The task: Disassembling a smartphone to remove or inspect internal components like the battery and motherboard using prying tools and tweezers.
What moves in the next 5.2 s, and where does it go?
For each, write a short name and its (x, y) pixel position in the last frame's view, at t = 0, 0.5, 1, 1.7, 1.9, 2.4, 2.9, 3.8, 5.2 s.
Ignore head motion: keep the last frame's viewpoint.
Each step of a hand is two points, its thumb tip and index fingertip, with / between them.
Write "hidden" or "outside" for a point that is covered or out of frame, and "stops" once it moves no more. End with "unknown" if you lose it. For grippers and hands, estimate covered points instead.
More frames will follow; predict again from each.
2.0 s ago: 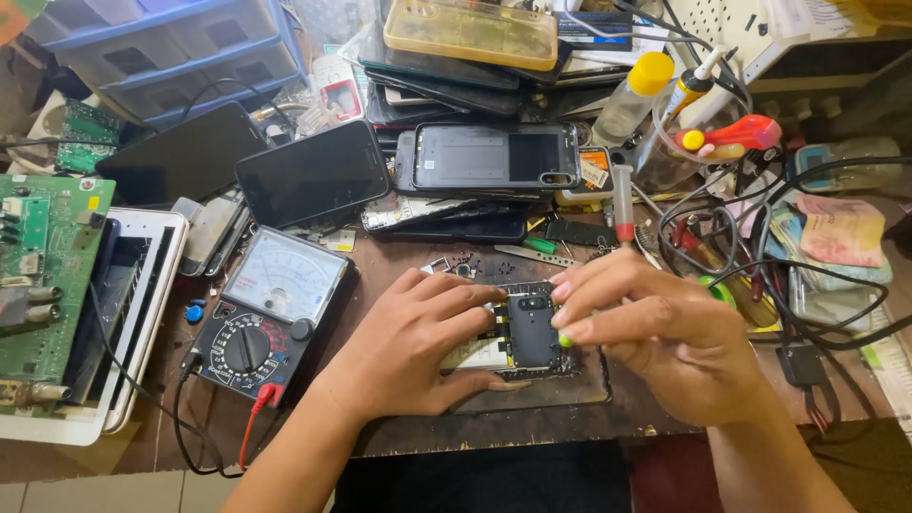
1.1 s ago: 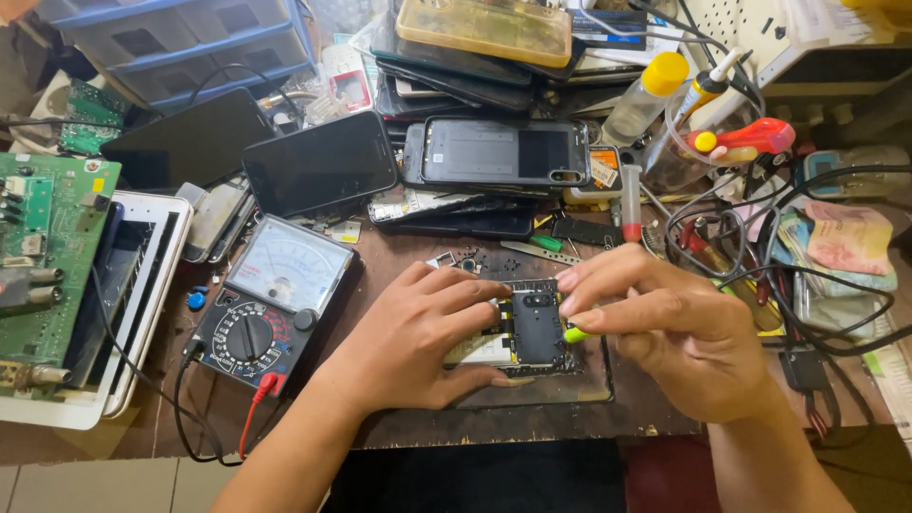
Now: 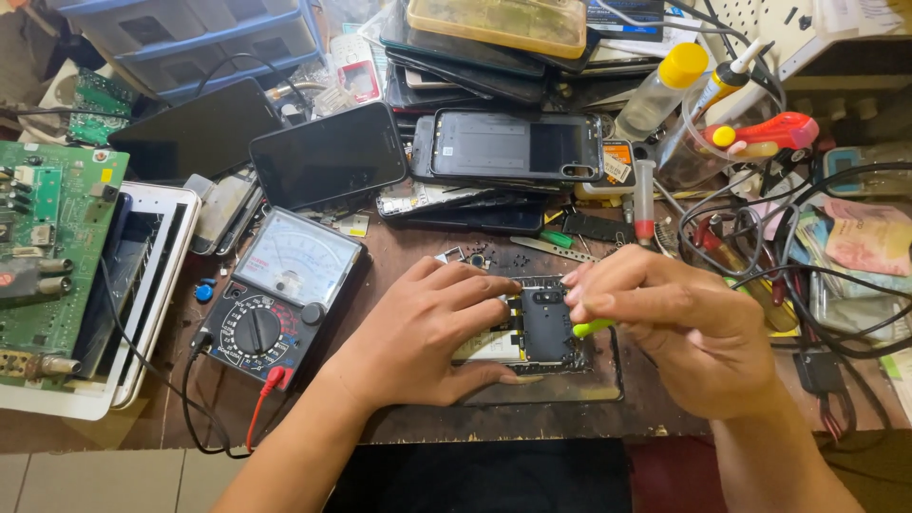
lime green precision screwdriver: (590, 328) (579, 335) (581, 331) (585, 331) (592, 327) (642, 279) (619, 297) (629, 230) (613, 237)
left hand: (519, 376)/(494, 327) (519, 377)/(495, 326) (518, 375)/(496, 327) (517, 376)/(495, 328) (516, 376)/(495, 328) (519, 378)/(494, 329) (520, 377)/(495, 328) (528, 364)/(505, 297) (538, 397)/(513, 323)
right hand: (621, 324)/(595, 317) (605, 365)/(597, 340) (615, 336)/(585, 322) (621, 356)/(589, 321) (617, 331)/(594, 313) (643, 295)/(671, 230) (616, 315)/(633, 265) (635, 221)/(686, 196) (619, 227)/(658, 203)

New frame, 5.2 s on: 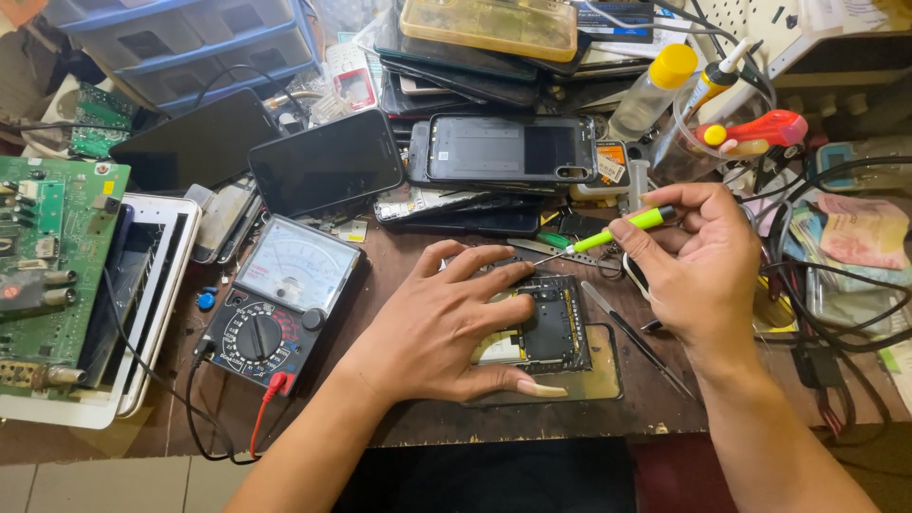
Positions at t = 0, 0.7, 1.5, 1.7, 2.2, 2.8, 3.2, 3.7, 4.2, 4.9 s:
lime green precision screwdriver: (608, 235) (621, 229) (652, 316) (645, 315) (640, 317) (608, 343) (608, 345) (613, 340) (604, 343) (595, 341)
opened smartphone with exposed battery: (513, 331) (513, 331) (512, 322) (513, 323) (512, 323) (514, 325) (515, 323) (519, 322) (519, 325) (492, 329)
left hand: (537, 394)/(511, 322) (541, 389)/(511, 319) (522, 371)/(506, 316) (521, 369)/(501, 318) (524, 370)/(506, 315) (521, 371)/(499, 317) (518, 384)/(501, 316) (524, 375)/(504, 315) (524, 380)/(501, 315) (361, 295)/(396, 294)
right hand: (614, 226)/(652, 200) (627, 216)/(672, 194) (646, 337)/(688, 282) (638, 334)/(687, 280) (630, 331)/(688, 291) (623, 382)/(626, 334) (637, 401)/(631, 353) (634, 357)/(629, 351) (652, 355)/(617, 344) (634, 343)/(598, 327)

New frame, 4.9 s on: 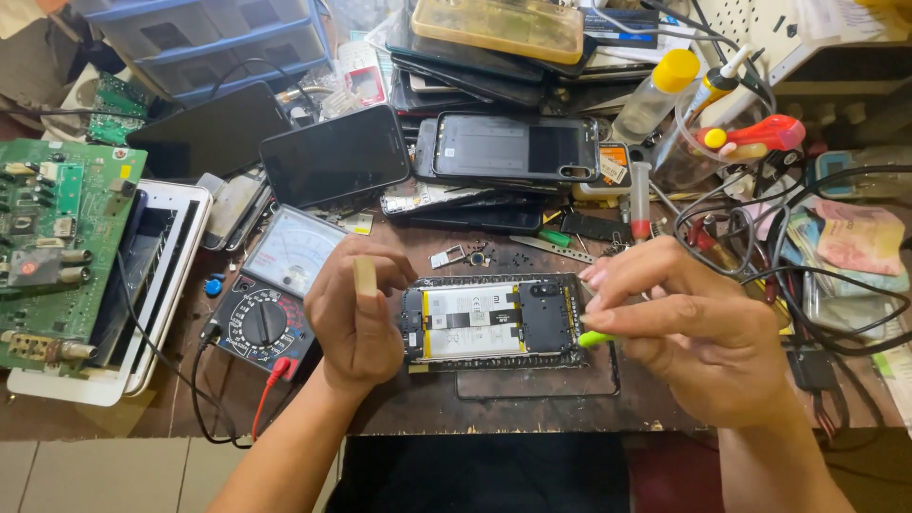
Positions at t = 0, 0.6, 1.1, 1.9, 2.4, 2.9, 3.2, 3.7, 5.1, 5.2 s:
lime green precision screwdriver: (594, 338) (595, 339) (598, 341) (600, 329) (602, 329) (587, 338) (580, 337) (594, 330) (590, 234) (590, 233)
opened smartphone with exposed battery: (493, 323) (501, 322) stops
left hand: (366, 286)/(400, 288) (500, 368)/(476, 312) (491, 379)/(472, 337) (484, 389)/(472, 333) (487, 387)/(472, 333) (487, 392)/(470, 334) (488, 391)/(470, 335) (488, 393)/(471, 334) (529, 335)/(492, 279) (530, 333)/(491, 280)
right hand: (632, 341)/(598, 325) (627, 352)/(603, 327) (629, 384)/(609, 352) (634, 335)/(589, 315) (620, 328)/(599, 308) (605, 366)/(596, 338) (608, 379)/(589, 337) (613, 336)/(592, 305) (588, 232)/(626, 222) (587, 233)/(623, 220)

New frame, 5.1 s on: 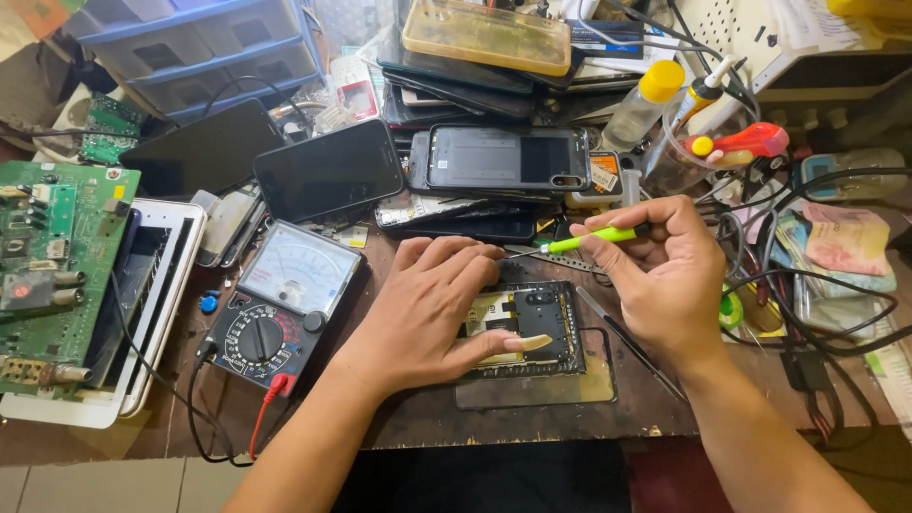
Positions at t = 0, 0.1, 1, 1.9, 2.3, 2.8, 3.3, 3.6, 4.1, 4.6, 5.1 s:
lime green precision screwdriver: (581, 241) (581, 240) (587, 237) (660, 274) (615, 320) (617, 322) (615, 329) (596, 344) (588, 343) (591, 336) (570, 345)
left hand: (524, 343)/(485, 288) (525, 341)/(485, 289) (528, 345)/(490, 294) (515, 342)/(484, 297) (513, 374)/(490, 315) (511, 369)/(485, 319) stops
right hand: (580, 240)/(616, 228) (578, 240)/(613, 227) (582, 235)/(616, 223) (642, 278)/(724, 240) (597, 343)/(642, 294) (601, 340)/(646, 298) (603, 354)/(639, 303) (567, 384)/(615, 325) (608, 370)/(613, 344) (614, 380)/(601, 351) (609, 349)/(574, 345)

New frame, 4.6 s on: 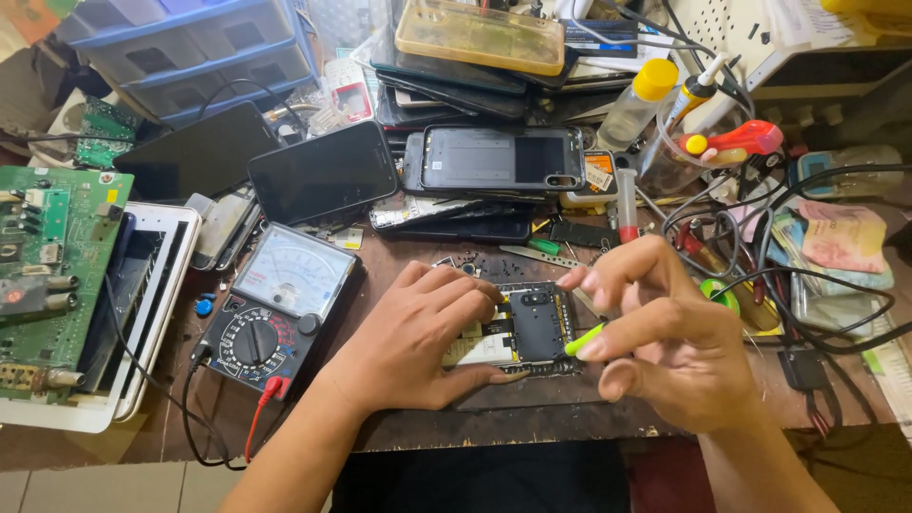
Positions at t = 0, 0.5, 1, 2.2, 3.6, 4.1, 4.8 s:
lime green precision screwdriver: (584, 341) (563, 350) (577, 351) (563, 351) (572, 349) stops
right hand: (607, 385)/(594, 356) (602, 354)/(568, 350) (596, 384)/(589, 366) (590, 382)/(577, 363) (595, 354)/(573, 335) (590, 382)/(586, 362) (599, 344)/(578, 326)

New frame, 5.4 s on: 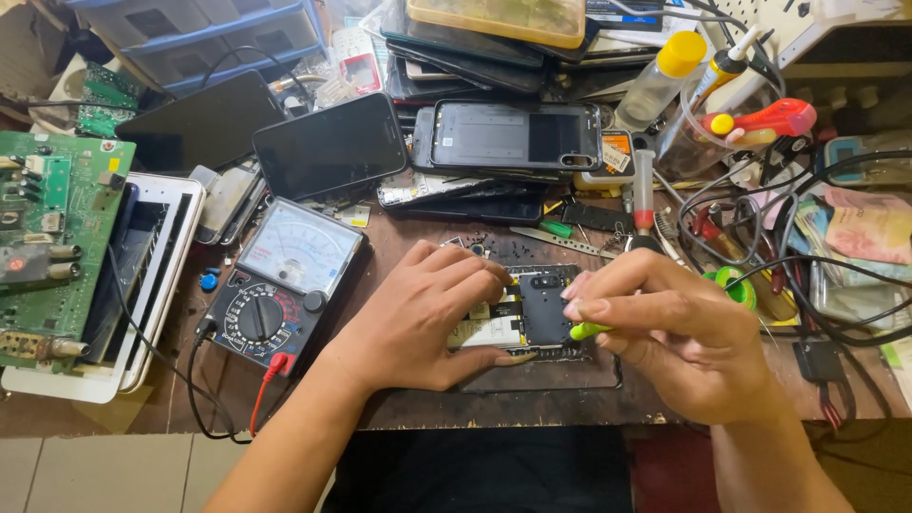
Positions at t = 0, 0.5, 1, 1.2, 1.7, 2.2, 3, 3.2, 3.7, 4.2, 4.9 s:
lime green precision screwdriver: (587, 329) (583, 331) (653, 257) (637, 220) (585, 214) (590, 218) (630, 216) (658, 262) (602, 310) (592, 316) (548, 341)
left hand: (516, 359)/(493, 306) (516, 359)/(490, 307) (514, 360)/(488, 303) (518, 334)/(483, 274) (515, 335)/(492, 258) (522, 353)/(502, 266) (520, 354)/(504, 260) (520, 349)/(493, 278) (510, 359)/(489, 295) stops
right hand: (603, 341)/(590, 313) (581, 357)/(585, 313) (648, 273)/(703, 216) (636, 221)/(691, 194) (590, 216)/(632, 194) (593, 218)/(634, 197) (634, 214)/(692, 193) (656, 263)/(722, 226) (598, 332)/(663, 283) (585, 335)/(630, 291) (554, 366)/(571, 340)

